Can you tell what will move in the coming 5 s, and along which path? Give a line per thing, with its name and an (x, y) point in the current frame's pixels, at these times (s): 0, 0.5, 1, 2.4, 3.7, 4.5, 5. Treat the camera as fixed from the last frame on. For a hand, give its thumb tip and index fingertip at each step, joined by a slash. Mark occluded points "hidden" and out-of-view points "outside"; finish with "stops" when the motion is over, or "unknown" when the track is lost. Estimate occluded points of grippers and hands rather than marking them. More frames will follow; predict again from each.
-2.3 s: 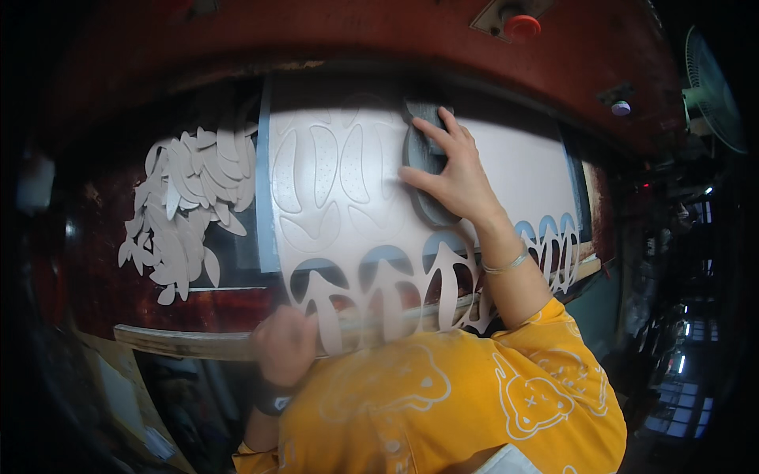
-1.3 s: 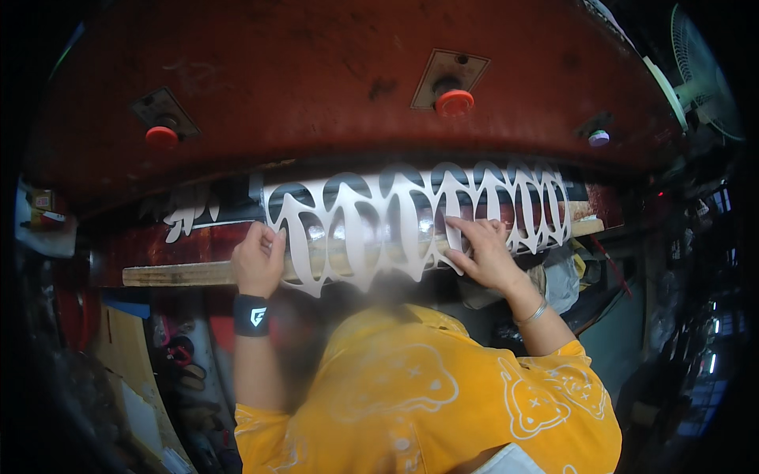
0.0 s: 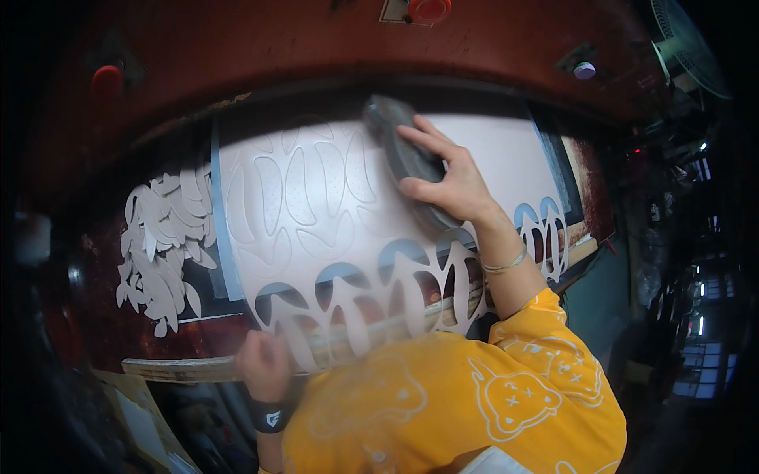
dark metal cutting die: (410, 161) (428, 161) (434, 182) (429, 173) (489, 181) stops
left hand: (276, 335)/(269, 345) (278, 336)/(270, 346) (269, 320)/(261, 331) (261, 321)/(255, 332) (259, 325)/(251, 339) (250, 305)/(242, 322) (252, 314)/(246, 333)
right hand: (408, 187)/(401, 131) (422, 180)/(429, 131) (626, 106)/(642, 119) (437, 189)/(457, 136) (616, 97)/(637, 105) (490, 288)/(496, 272) (541, 214)/(537, 206)

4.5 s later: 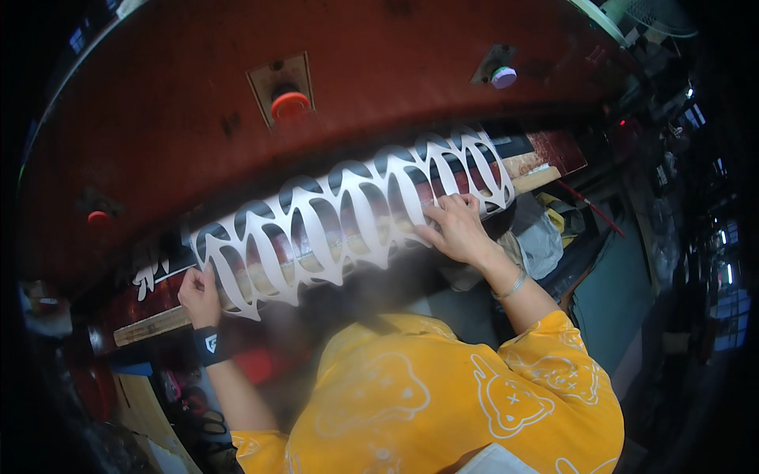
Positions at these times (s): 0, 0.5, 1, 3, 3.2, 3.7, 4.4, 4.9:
dark metal cutting die: (373, 120) (373, 120) (387, 84) hidden (412, 110) (415, 83) (439, 93) hidden
left hand: (207, 266)/(203, 285) (210, 276)/(205, 294) (211, 282)/(207, 303) (203, 263)/(199, 283) (204, 267)/(200, 288) (206, 282)/(202, 301) (203, 280)/(199, 300) (199, 270)/(198, 289)
right hand: (423, 229)/(428, 214) (442, 137)/(444, 136) (405, 115)/(400, 94) (440, 208)/(451, 179) (447, 159)/(457, 149) (427, 111)/(425, 90) (453, 81)/(453, 76) (472, 28)/(511, 22)

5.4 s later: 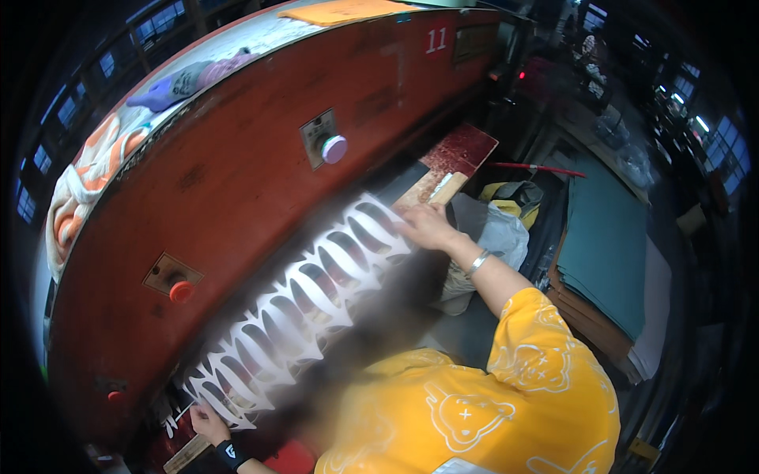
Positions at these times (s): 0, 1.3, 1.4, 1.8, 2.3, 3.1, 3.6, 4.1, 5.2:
dark metal cutting die: hidden (387, 189) (415, 197) (425, 208) (425, 208) (425, 208) (425, 208) (425, 208) hidden
pale pink sheet with cutouts: (296, 302) (296, 302) (296, 302) (312, 322) (319, 334) (317, 341) (311, 344) (305, 340) (300, 343)
pale pink crescent cut pieces: hidden hidden hidden hidden hidden hidden (168, 336) (215, 428) hidden
left hand: (202, 400)/(205, 412) (255, 458)/(252, 460) (248, 456)/(237, 452) (218, 430)/(210, 422) (256, 467)/(240, 459) (189, 391)/(197, 380) (204, 399)/(204, 381) (208, 417)/(210, 402) (252, 454)/(254, 440)
right hand: (397, 227)/(400, 225) (414, 214)/(410, 197) (432, 216)/(429, 198) (441, 256)/(438, 235) (455, 237)/(446, 228) (202, 380)/(184, 368) (166, 349)/(167, 342) (205, 424)/(205, 413) (269, 465)/(260, 452)

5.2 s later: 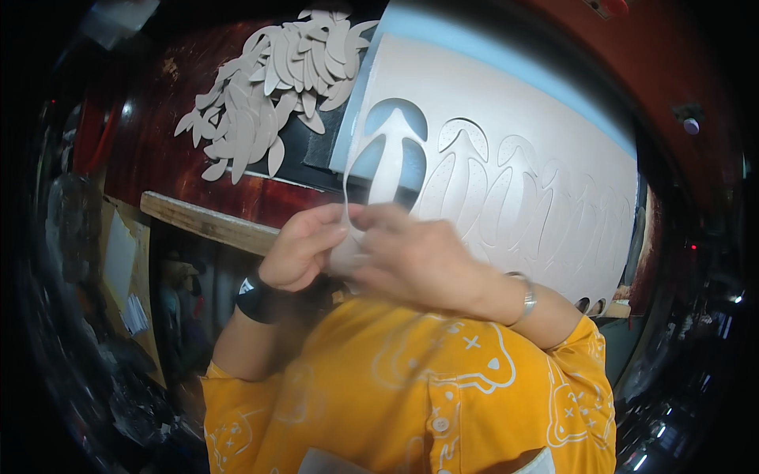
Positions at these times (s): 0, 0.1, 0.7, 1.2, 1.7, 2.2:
pale pink sheet with cutouts: (492, 184) (490, 185) (486, 190) (484, 197) (490, 192) (478, 194)
pale pink crescent cut pieces: hidden hidden hidden (367, 267) (394, 254) hidden
left hand: (339, 227)/(357, 211) (335, 222)/(352, 209) (335, 239)/(342, 209) (352, 231)/(364, 219) (359, 247)/(375, 245) (355, 234)/(367, 253)
right hand: (370, 272)/(381, 246) (355, 278)/(364, 257) (350, 275)/(364, 239) (354, 277)/(371, 264) (373, 258)/(393, 259) (365, 363)/(389, 346)

